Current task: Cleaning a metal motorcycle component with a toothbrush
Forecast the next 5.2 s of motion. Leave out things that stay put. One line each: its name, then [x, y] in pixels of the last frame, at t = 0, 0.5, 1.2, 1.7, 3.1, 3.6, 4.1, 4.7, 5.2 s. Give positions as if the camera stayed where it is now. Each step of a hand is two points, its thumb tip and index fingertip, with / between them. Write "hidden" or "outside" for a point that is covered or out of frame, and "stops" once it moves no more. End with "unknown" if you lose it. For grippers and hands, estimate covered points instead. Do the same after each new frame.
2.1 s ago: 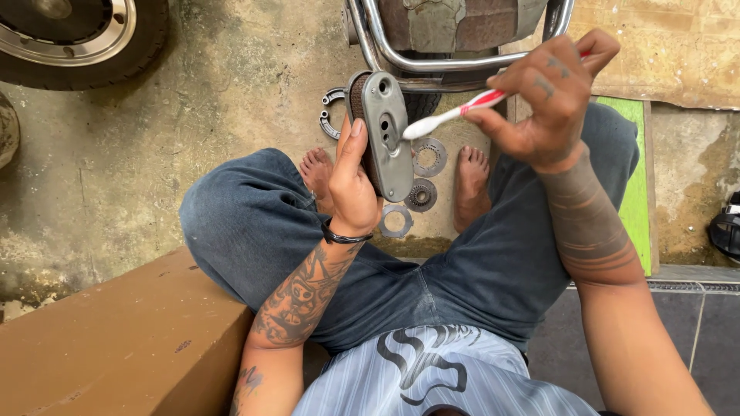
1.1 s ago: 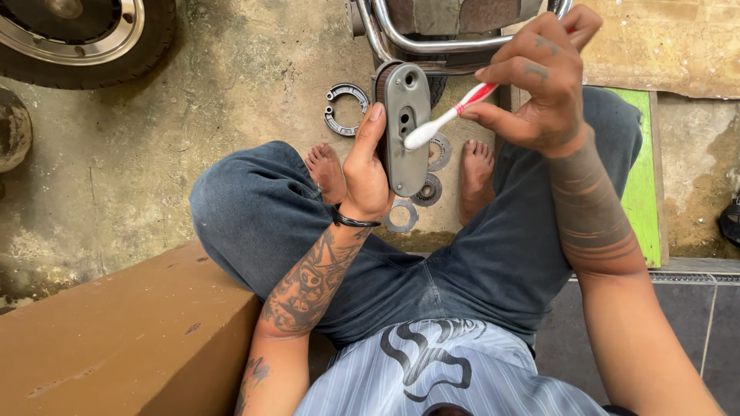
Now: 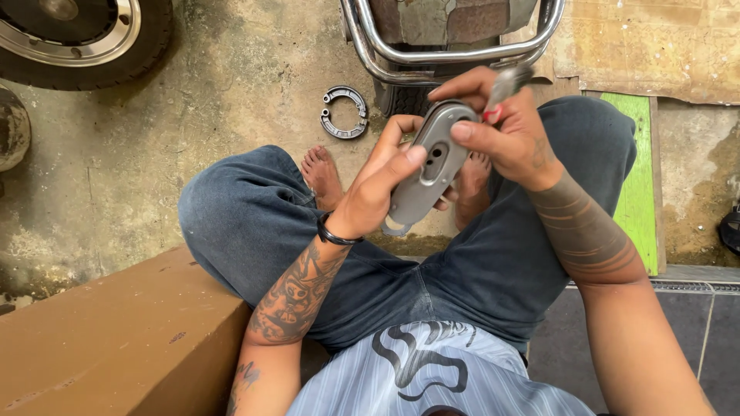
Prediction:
oval gray metal air filter: [432, 163] [436, 148] [439, 148] [434, 147] [418, 123] [389, 135] [375, 147] [392, 153] [396, 152]
red and white toothbrush: [493, 109] [499, 114] [504, 112] [485, 123] [502, 107] [475, 133] [470, 109] [464, 117] [470, 102]
left hand: [420, 153]/[427, 137] [417, 170]/[415, 155] [418, 172]/[425, 151] [414, 169]/[415, 156] [368, 137]/[384, 108] [341, 143]/[374, 99] [297, 120]/[357, 91] [343, 131]/[374, 101] [352, 117]/[386, 91]
right hand: [452, 127]/[435, 94] [456, 126]/[450, 89] [461, 119]/[452, 88] [449, 127]/[443, 94] [472, 120]/[457, 64] [440, 155]/[423, 101] [469, 113]/[444, 104] [448, 133]/[447, 98] [457, 117]/[455, 86]

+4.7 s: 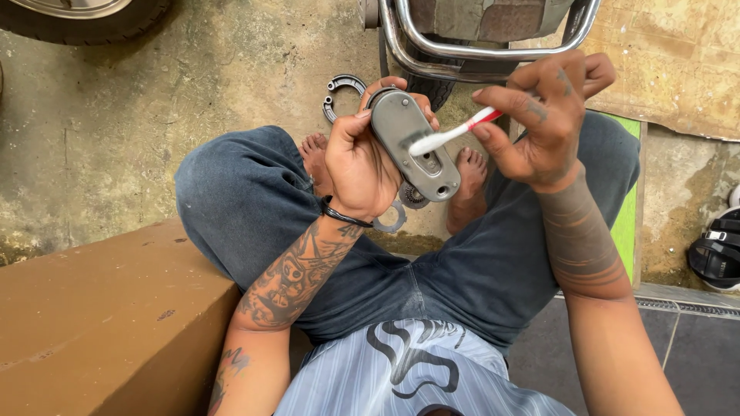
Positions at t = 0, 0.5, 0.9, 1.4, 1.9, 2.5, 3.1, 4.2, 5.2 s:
red and white toothbrush: [491, 114] [498, 100] [501, 98] [497, 102] [476, 124] [489, 102] [484, 105] [476, 108] [487, 93]
left hand: [365, 115]/[401, 88] [374, 102]/[411, 81] [384, 99]/[422, 82] [386, 95]/[429, 83] [391, 97]/[436, 86] [390, 98]/[433, 87] stops
right hand: [475, 129]/[474, 94] [485, 114]/[483, 83] [486, 109]/[482, 84] [486, 112]/[481, 88] [467, 135]/[462, 106] [478, 112]/[474, 89] [470, 114]/[472, 93] [459, 122]/[480, 100] [474, 104]/[500, 86]

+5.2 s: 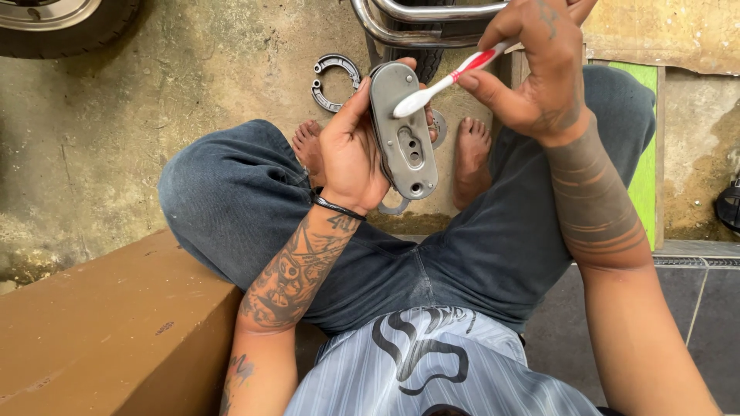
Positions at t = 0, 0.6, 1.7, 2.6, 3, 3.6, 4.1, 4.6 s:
red and white toothbrush: [475, 62] [456, 93] [471, 58] [473, 57] [464, 65] [479, 53] [468, 72] [455, 83]
right hand: [461, 77]/[490, 52] [440, 113]/[466, 81] [453, 71]/[481, 50] [456, 70]/[486, 49] [450, 83]/[477, 52] [459, 70]/[491, 44] [452, 86]/[480, 56] [436, 101]/[467, 69]

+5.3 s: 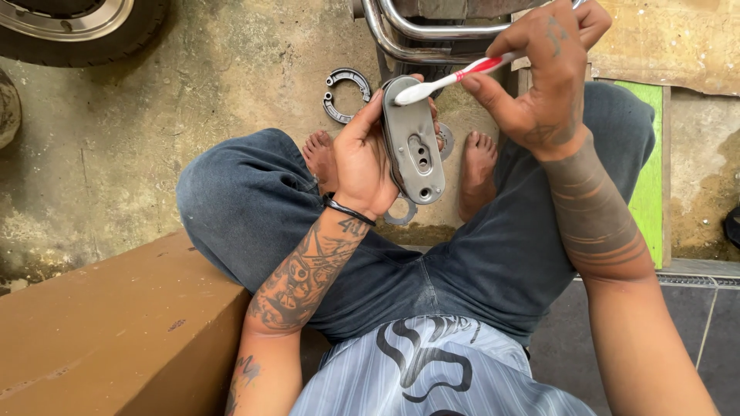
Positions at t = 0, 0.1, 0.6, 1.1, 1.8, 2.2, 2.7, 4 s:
red and white toothbrush: [481, 66] [475, 78] [475, 83] [469, 92] [492, 58] [492, 54] [486, 65] [489, 64]
left hand: [378, 92]/[419, 76] [375, 94]/[418, 78] [380, 94]/[420, 80] [381, 96]/[421, 82] [382, 98]/[410, 93] [385, 97]/[404, 91] [381, 95]/[418, 79] [383, 94]/[420, 80]
right hand: [462, 80]/[497, 61] [458, 96]/[486, 66] [459, 100]/[490, 70] [448, 110]/[483, 79] [471, 69]/[512, 53] [472, 65]/[513, 50] [467, 73]/[506, 57] [470, 73]/[508, 57]

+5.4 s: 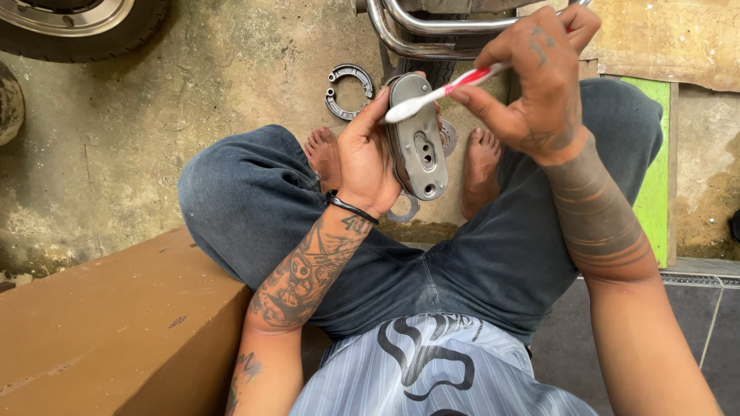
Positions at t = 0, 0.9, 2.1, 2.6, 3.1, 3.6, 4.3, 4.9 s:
red and white toothbrush: [469, 79] [486, 65] [485, 61] [475, 74] [474, 78] [484, 61] [474, 75] [485, 58]
right hand: [450, 99]/[485, 67] [464, 78]/[501, 57] [460, 71]/[499, 57] [452, 96]/[488, 63] [454, 99]/[488, 67] [460, 73]/[500, 57] [455, 93]/[491, 65] [462, 70]/[501, 55]

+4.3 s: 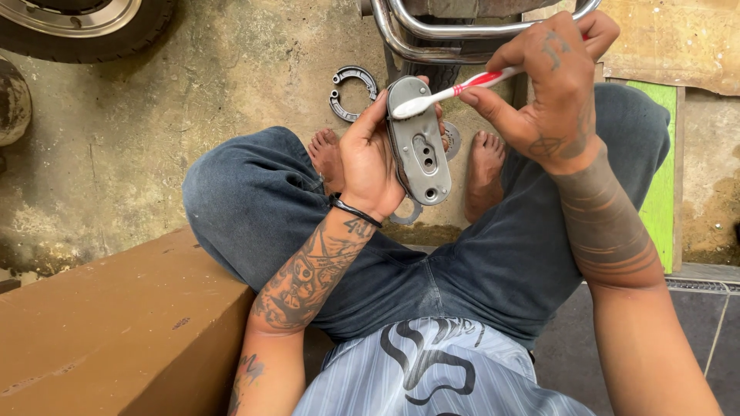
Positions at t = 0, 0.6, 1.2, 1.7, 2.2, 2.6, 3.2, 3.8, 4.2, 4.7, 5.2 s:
red and white toothbrush: [480, 80] [490, 64] [477, 87] [478, 79] [491, 63] [478, 78] [486, 67] [473, 83] [469, 88] [478, 72] [485, 65]
right hand: [460, 98]/[496, 70] [467, 75]/[507, 60] [455, 107]/[490, 77] [457, 97]/[493, 70] [466, 71]/[506, 61] [456, 92]/[494, 70] [462, 80]/[502, 61] [452, 102]/[489, 74] [445, 107]/[484, 77] [455, 86]/[494, 65] [464, 74]/[502, 59]

